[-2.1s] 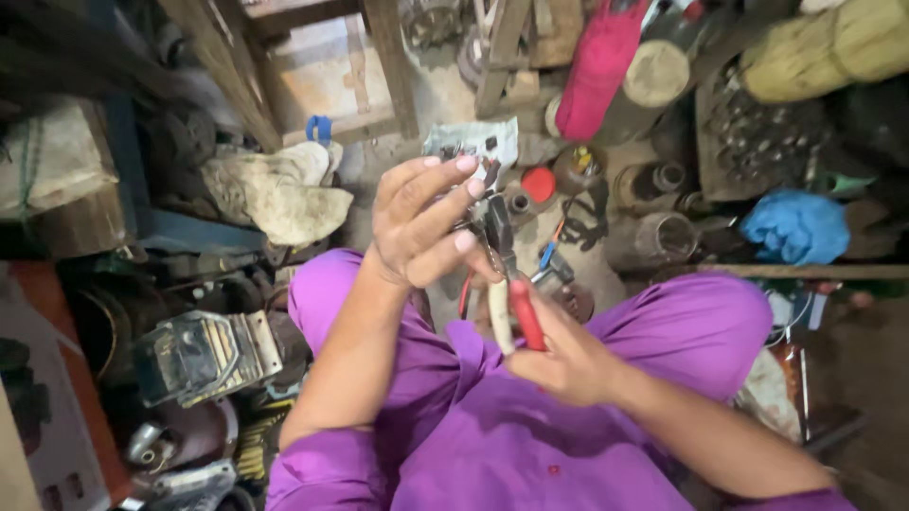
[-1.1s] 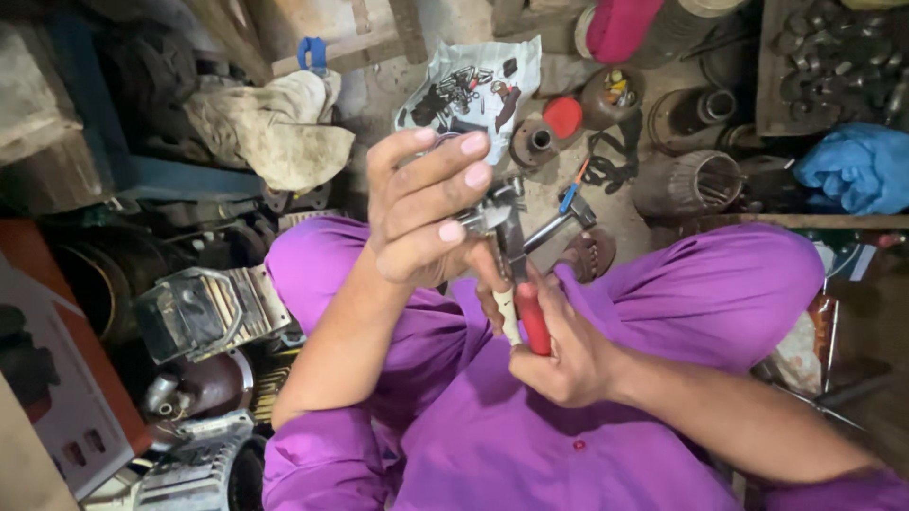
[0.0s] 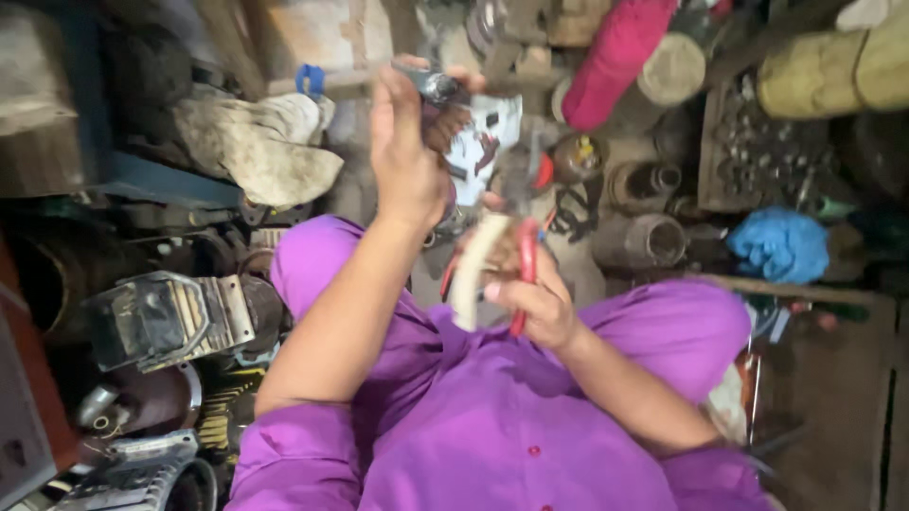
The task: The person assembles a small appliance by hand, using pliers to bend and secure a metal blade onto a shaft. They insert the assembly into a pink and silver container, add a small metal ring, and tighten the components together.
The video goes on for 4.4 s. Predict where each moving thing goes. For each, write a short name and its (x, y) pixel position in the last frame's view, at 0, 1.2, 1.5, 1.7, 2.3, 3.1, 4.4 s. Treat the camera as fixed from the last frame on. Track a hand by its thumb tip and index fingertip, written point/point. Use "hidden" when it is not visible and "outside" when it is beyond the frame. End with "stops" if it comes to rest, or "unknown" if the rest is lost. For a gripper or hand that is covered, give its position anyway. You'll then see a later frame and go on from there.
metal blender blade with shaft: (435, 87) (547, 186) (558, 181) (561, 189) (578, 220) (569, 194) (588, 257)
pliers with red and white handles: (508, 248) (638, 214) (655, 200) (661, 182) (629, 205) (575, 249) (555, 295)
left hand: (404, 82)/(438, 74) (539, 203)/(542, 212) (548, 204)/(552, 209) (559, 213)/(547, 197) (573, 244)/(577, 158) (571, 212)/(559, 156) (580, 277)/(582, 263)
right hand: (503, 288)/(495, 204) (582, 213)/(640, 180) (593, 201)/(648, 175) (595, 207)/(634, 166) (616, 226)/(606, 178) (560, 280)/(543, 253) (537, 313)/(563, 253)

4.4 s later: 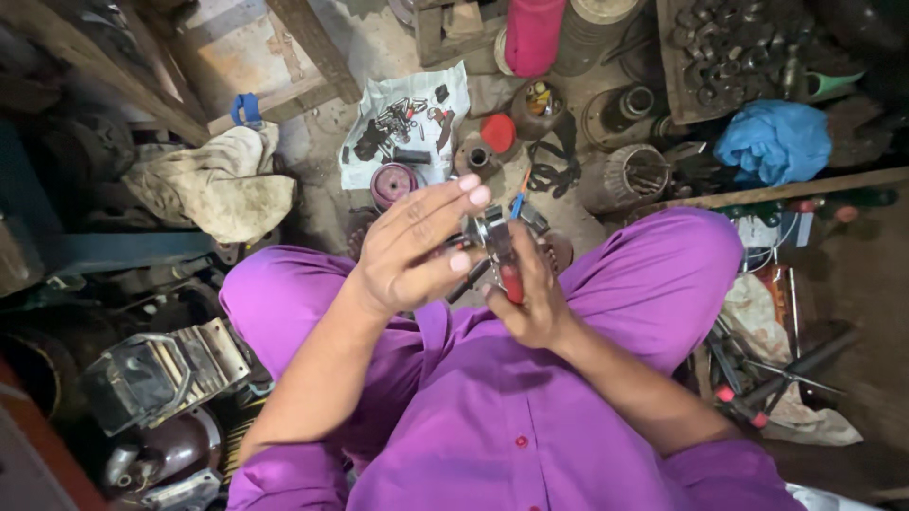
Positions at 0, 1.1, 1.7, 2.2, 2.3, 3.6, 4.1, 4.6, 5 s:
metal blender blade with shaft: (483, 230) (463, 254) (469, 222) (457, 233) (454, 236) (359, 140) (336, 153) (439, 129) (459, 142)
pliers with red and white handles: (507, 267) (488, 273) (495, 251) (494, 274) (492, 282) (490, 206) (525, 197) (491, 200) (491, 200)
left hand: (495, 251)/(459, 243) (487, 278)/(418, 264) (482, 260)/(440, 222) (470, 265)/(440, 245) (462, 266)/(431, 249) (310, 132)/(352, 109) (267, 153)/(337, 117) (354, 98)/(414, 79) (430, 161)/(432, 174)
right hand: (494, 289)/(503, 221) (459, 279)/(472, 237) (477, 249)/(483, 203) (489, 315)/(477, 249) (491, 317)/(493, 243) (486, 265)/(464, 214) (521, 179)/(522, 195) (493, 123)/(487, 117) (484, 163)/(477, 172)

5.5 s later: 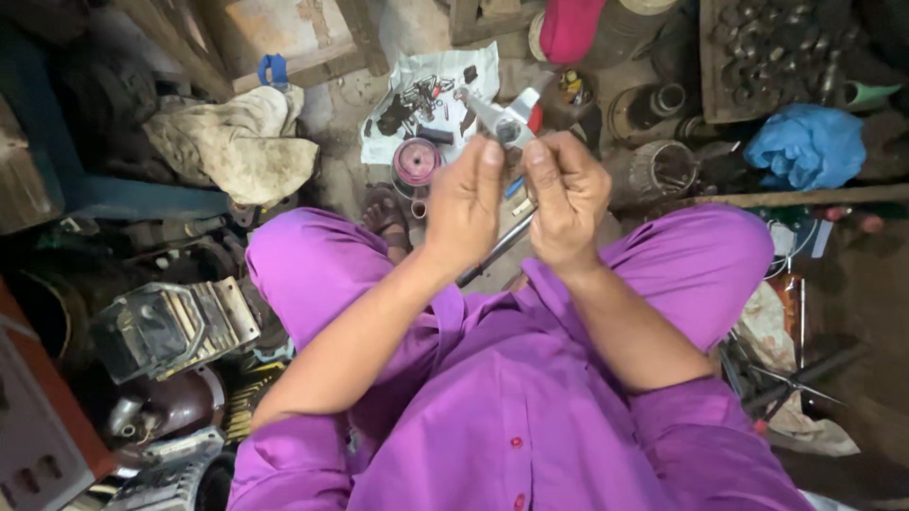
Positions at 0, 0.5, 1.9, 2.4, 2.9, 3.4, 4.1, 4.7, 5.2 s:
metal blender blade with shaft: (507, 126) (496, 124) (454, 138) (501, 170) (502, 170) (483, 171) (472, 178) (375, 101) (297, 98)
red-handled cutting pliers: (461, 229) (461, 229) (484, 216) (524, 227) (522, 233) (503, 235) (495, 237) (502, 199) (473, 236)
left hand: (501, 149)/(504, 172) (496, 154)/(479, 70) (480, 176)/(383, 114) (520, 205)/(450, 147) (519, 206)/(470, 148) (520, 228)/(466, 145) (514, 226)/(440, 182) (367, 77)/(355, 41) (242, 66)/(261, 47)
right hand: (532, 146)/(523, 163) (527, 118)/(499, 103) (477, 236)/(466, 194) (510, 295)/(501, 231) (502, 275)/(513, 226) (501, 285)/(487, 229) (494, 285)/(487, 219) (492, 250)/(481, 208) (460, 247)/(473, 242)

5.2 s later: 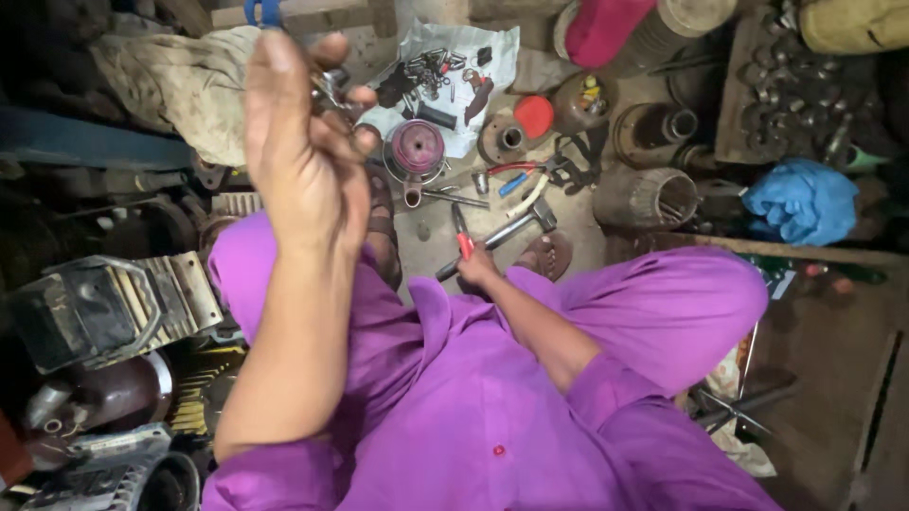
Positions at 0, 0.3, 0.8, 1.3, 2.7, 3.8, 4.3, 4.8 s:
metal blender blade with shaft: (327, 92) (279, 62) outside (409, 33) (498, 152) (551, 157) (538, 175) (537, 218)
red-handled cutting pliers: (463, 238) (441, 244) stops
small metal ring: hidden hidden hidden (511, 61) (602, 129) hidden hidden hidden
left hand: (269, 48)/(288, 19) (263, 93)/(209, 21) (328, 15)/outside (475, 77)/(461, 55) (495, 137)/(528, 80) (536, 175)/(524, 108) (528, 188)/(539, 144) (538, 209)/(532, 201)
right hand: (449, 248)/(462, 244) (470, 141)/(472, 137) (470, 57)/(473, 51) (525, 68)/(523, 69) (611, 143)/(619, 129) (557, 176)/(570, 153) (552, 176)/(558, 161) (547, 239)/(547, 239)

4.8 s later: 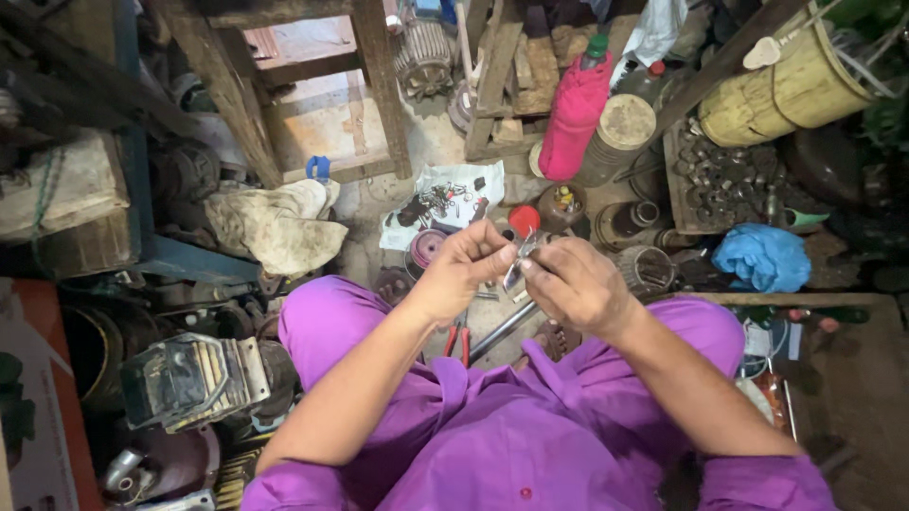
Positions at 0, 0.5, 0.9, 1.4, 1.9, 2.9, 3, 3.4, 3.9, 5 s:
metal blender blade with shaft: (520, 260) (546, 309) (553, 311) (559, 315) (570, 312) (555, 325) (557, 322) (573, 326) (571, 304) (557, 321)
left hand: (520, 253)/(516, 251) (528, 310)/(524, 291) (534, 321)/(526, 305) (541, 318)/(536, 305) (539, 317)/(543, 310) (550, 329)/(559, 313) (544, 328)/(561, 312) (534, 341)/(560, 327) (528, 297)/(525, 249) (539, 337)/(550, 321)
right hand: (531, 275)/(527, 270) (556, 296)/(563, 295) (573, 319)/(583, 312) (582, 315)/(594, 309) (573, 325)/(581, 313) (571, 355)/(575, 349) (576, 340)/(584, 330) (584, 323)/(587, 318) (594, 334)/(597, 323) (564, 336)/(572, 325)

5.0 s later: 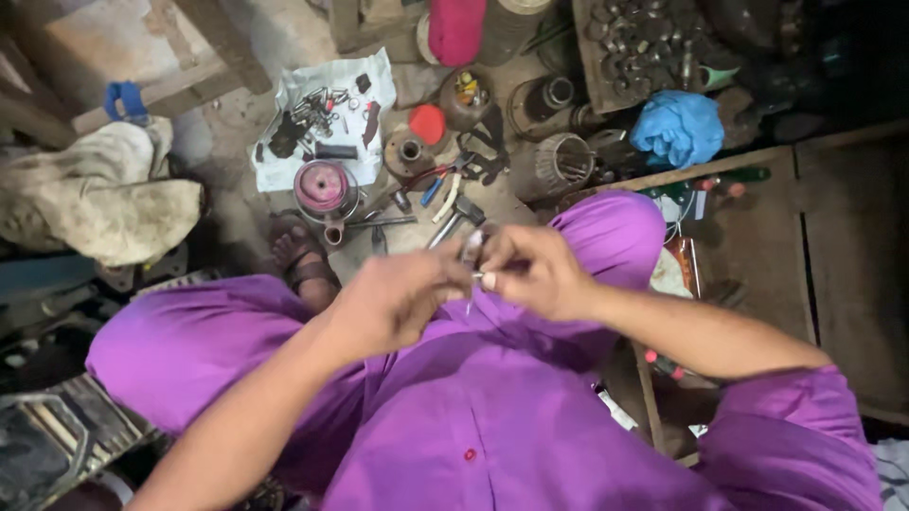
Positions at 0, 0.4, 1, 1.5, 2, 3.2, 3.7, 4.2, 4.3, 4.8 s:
metal blender blade with shaft: (473, 270) (474, 273) (457, 283) (483, 276) (479, 268) (480, 277) (477, 295) (493, 287) (496, 302) (479, 291)
left hand: (456, 294)/(464, 273) (458, 294)/(455, 273) (454, 291)/(431, 246) (442, 294)/(458, 281) (462, 318)/(442, 206) (469, 300)/(463, 274) (464, 307)/(478, 288) (467, 308)/(481, 301) (480, 312)/(494, 289) (467, 306)/(477, 282)
right hand: (483, 283)/(491, 268) (473, 278)/(472, 265) (481, 310)/(480, 301) (501, 266)/(500, 264) (503, 283)/(509, 270) (500, 300)/(511, 291) (503, 297)/(517, 290) (510, 282)/(510, 276) (510, 314)/(516, 306) (516, 309)/(521, 300)

